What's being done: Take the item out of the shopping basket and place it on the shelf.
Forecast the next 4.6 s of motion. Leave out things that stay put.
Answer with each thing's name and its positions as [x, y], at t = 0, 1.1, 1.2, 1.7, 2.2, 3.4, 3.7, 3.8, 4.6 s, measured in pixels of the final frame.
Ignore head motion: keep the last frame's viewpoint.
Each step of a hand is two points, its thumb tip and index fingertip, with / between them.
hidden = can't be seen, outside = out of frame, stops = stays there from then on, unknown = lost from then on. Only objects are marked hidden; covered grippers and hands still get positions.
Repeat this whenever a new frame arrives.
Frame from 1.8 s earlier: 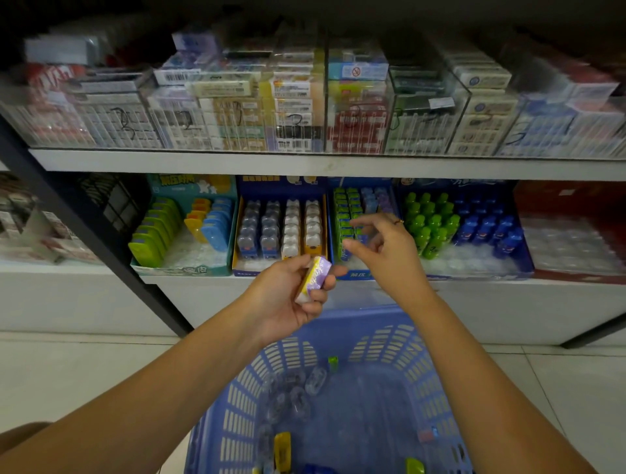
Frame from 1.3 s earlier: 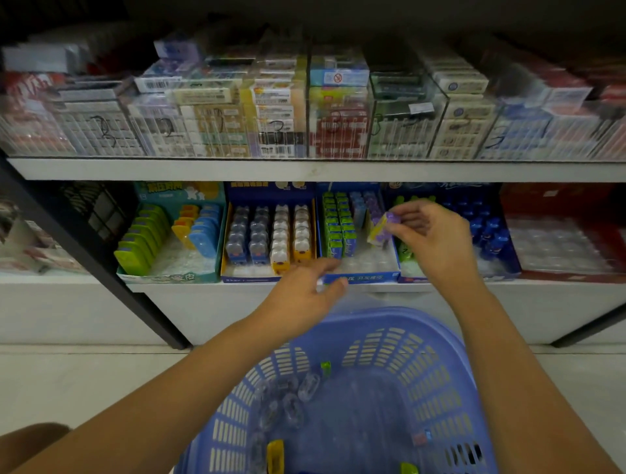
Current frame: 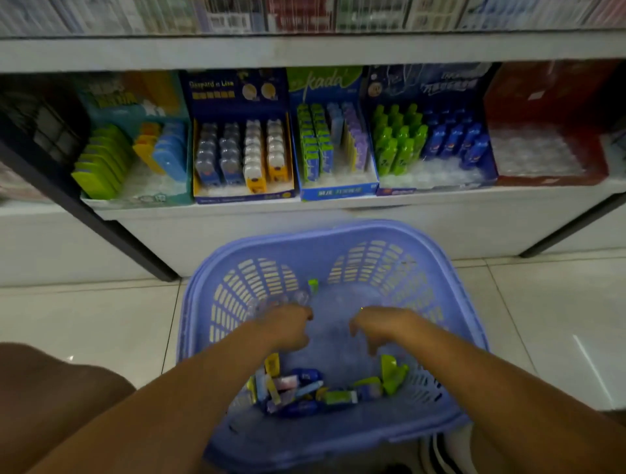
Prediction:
blue mini soda bottle: [304, 375] [319, 368] [320, 361] [323, 310] [217, 209] [50, 225] [37, 216] [44, 219] [238, 194]
green mini soda bottle: [396, 378] [390, 389] [390, 391] [349, 318] [259, 219] [77, 198] [63, 187] [70, 188] [257, 160]
flat lime green case: [388, 366] [365, 385] [365, 385] [344, 310] [310, 190] [135, 140] [132, 141] [128, 141] [129, 136]
left hand: [306, 334]/[311, 312] [320, 371]/[310, 367] [323, 363]/[311, 364] [346, 301]/[343, 305] [252, 206]/[251, 214] [73, 201]/[93, 207] [59, 190]/[76, 194] [62, 191]/[79, 197] [255, 166]/[271, 170]
right hand: [372, 352]/[357, 335] [386, 386]/[386, 369] [386, 399]/[393, 377] [340, 320]/[348, 321] [296, 195]/[301, 191] [139, 126]/[146, 126] [136, 127]/[144, 124] [126, 129]/[144, 119] [267, 148]/[268, 134]

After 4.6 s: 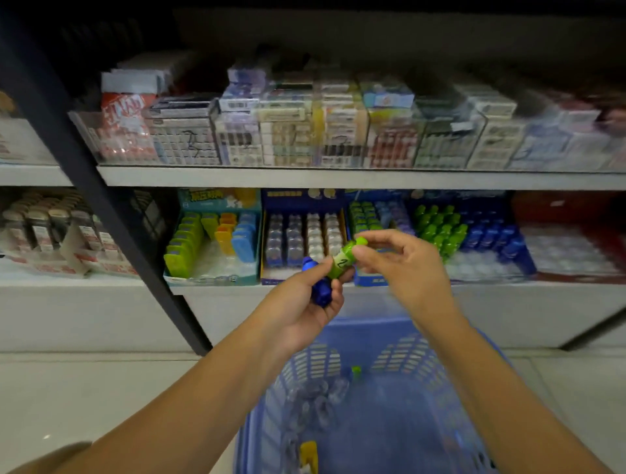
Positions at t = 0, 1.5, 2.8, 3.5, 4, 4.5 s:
blue mini soda bottle: [317, 282] [372, 288] [495, 248] stops
green mini soda bottle: [344, 258] [465, 250] stops
flat lime green case: outside outside outside outside outside [415, 449]
left hand: [335, 260]/[348, 263] [374, 275]/[392, 284] [438, 306]/[444, 267] [330, 456]/[319, 440] [310, 444]/[301, 441] [326, 447]/[315, 454]
right hand: [351, 248]/[355, 238] [460, 235]/[464, 228] [494, 250]/[497, 239] outside/[399, 448] outside [396, 445]/[409, 447]

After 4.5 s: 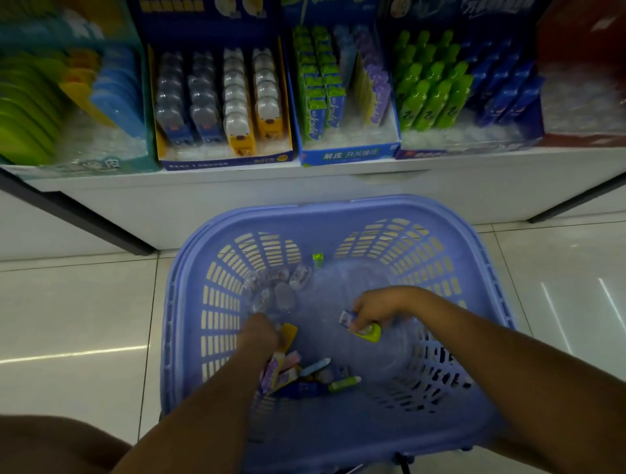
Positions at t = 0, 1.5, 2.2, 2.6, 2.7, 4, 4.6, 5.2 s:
flat lime green case: [367, 331] [357, 87] [27, 59] [54, 98] [53, 99] [56, 87] stops
blue eraser with clear cap: hidden [295, 133] outside outside outside [89, 156] [200, 116] [175, 132]
clear plastic correction tape: hidden [251, 171] outside outside outside [52, 201] [107, 185] [77, 154]
left hand: [283, 330]/[271, 339] [279, 129]/[294, 136] outside outside outside [69, 156]/[98, 155] [99, 143]/[100, 151] [21, 91]/[87, 104]
right hand: [350, 326]/[362, 327] [358, 79]/[363, 85] [22, 57]/[42, 34] [48, 91]/[52, 63] [48, 94]/[53, 67] [72, 121]/[91, 120] [201, 112]/[194, 91] [167, 126]/[168, 125]

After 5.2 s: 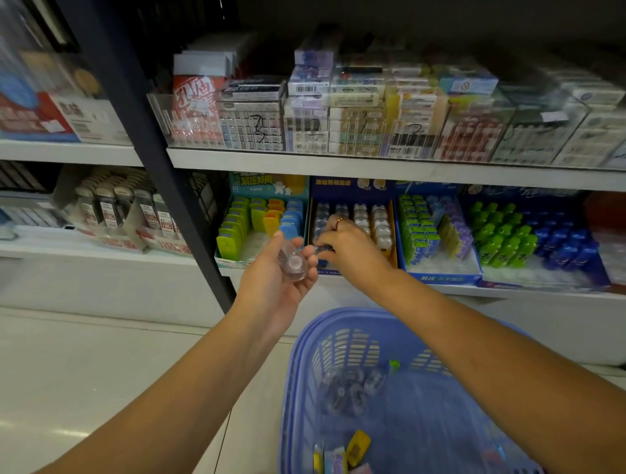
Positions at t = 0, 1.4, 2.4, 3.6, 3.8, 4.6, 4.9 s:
light blue and pink eraser: hidden hidden outside [391, 473] [414, 444] [505, 301] [495, 221]
light blue and pink eraser: hidden hidden hidden hidden hidden [419, 305] [401, 274]
flat orange case: [358, 447] [358, 447] [358, 447] [371, 423] [375, 405] [396, 286] [377, 264]
left hand: [282, 230]/[306, 238] [524, 314]/[530, 268] [384, 402]/[380, 393] [371, 428]/[366, 438] [423, 420]/[399, 429] [433, 299]/[410, 309] [413, 268]/[404, 279]
right hand: [321, 247]/[319, 246] [613, 216]/[605, 219] [466, 379]/[465, 372] outside [414, 459]/[431, 455] [492, 280]/[462, 286] [471, 228]/[473, 225]

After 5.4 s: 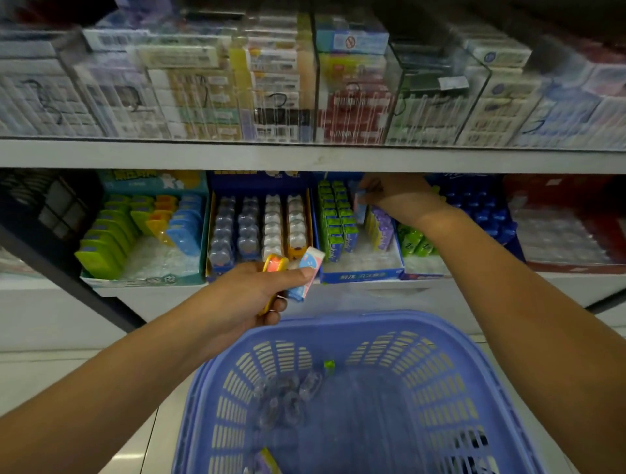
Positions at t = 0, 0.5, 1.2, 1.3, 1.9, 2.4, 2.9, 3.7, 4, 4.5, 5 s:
light blue and pink eraser: [306, 273] [308, 272] [373, 217] [377, 203] [363, 213] [364, 220] stops
flat orange case: [273, 272] [275, 275] [284, 269] [287, 278] [284, 274] [289, 277] [276, 266] [147, 232] [153, 239] [154, 240] [141, 240]
left hand: [313, 270]/[308, 279] [309, 286]/[306, 278] [318, 265]/[324, 274] [315, 256]/[327, 277] [304, 255]/[314, 274] [304, 280]/[317, 276] [288, 261]/[300, 261] [167, 299]/[155, 259] [166, 300]/[155, 266] [164, 299]/[155, 269] [165, 298]/[159, 269]
right hand: [358, 195]/[354, 189] [362, 210]/[367, 206] [371, 225]/[369, 220] [388, 210]/[384, 200] [362, 205]/[361, 192] [364, 216]/[360, 204] [354, 207]/[355, 203] [148, 229]/[149, 217] [158, 229]/[159, 222] [160, 227]/[163, 226] [156, 234]/[147, 230]

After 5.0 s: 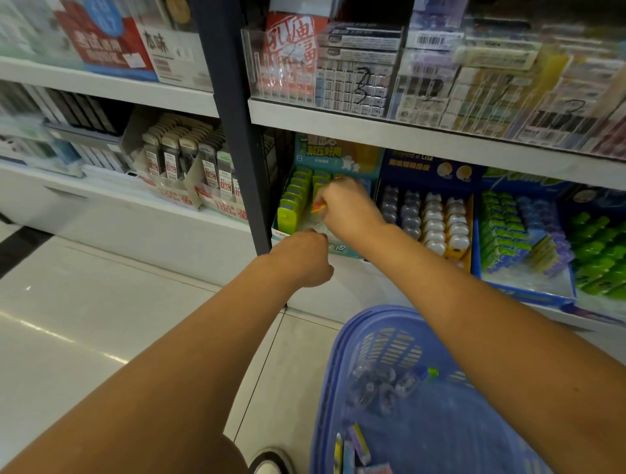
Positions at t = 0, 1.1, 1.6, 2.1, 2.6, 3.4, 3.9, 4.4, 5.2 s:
flat orange case: [319, 208] [332, 213] stops
light blue and pink eraser: [376, 470] [376, 470] [399, 455] [421, 441] [482, 396] [591, 275] [541, 245] [532, 248] [565, 248]
purple and yellow eraser: hidden outside outside [411, 447] [460, 389] [524, 332] [516, 311] [519, 300] [589, 270]
purple and yellow eraser: [359, 444] [359, 444] [379, 429] [403, 412] [430, 392] [480, 286] [472, 274] [469, 267] [509, 297]
left hand: [331, 262]/[324, 236] [398, 364]/[396, 357] [364, 428]/[360, 421] [358, 442]/[354, 432] [432, 377]/[441, 388] [510, 312]/[511, 317] [501, 295]/[506, 301] [503, 289]/[504, 291] [524, 266]/[526, 302]
right hand: [332, 206]/[323, 201] [410, 396]/[408, 379] outside/[367, 451] [409, 453]/[416, 444] [452, 399]/[456, 401] [586, 273]/[593, 268] [544, 243]/[542, 228] [533, 237]/[537, 231] [580, 265]/[570, 251]

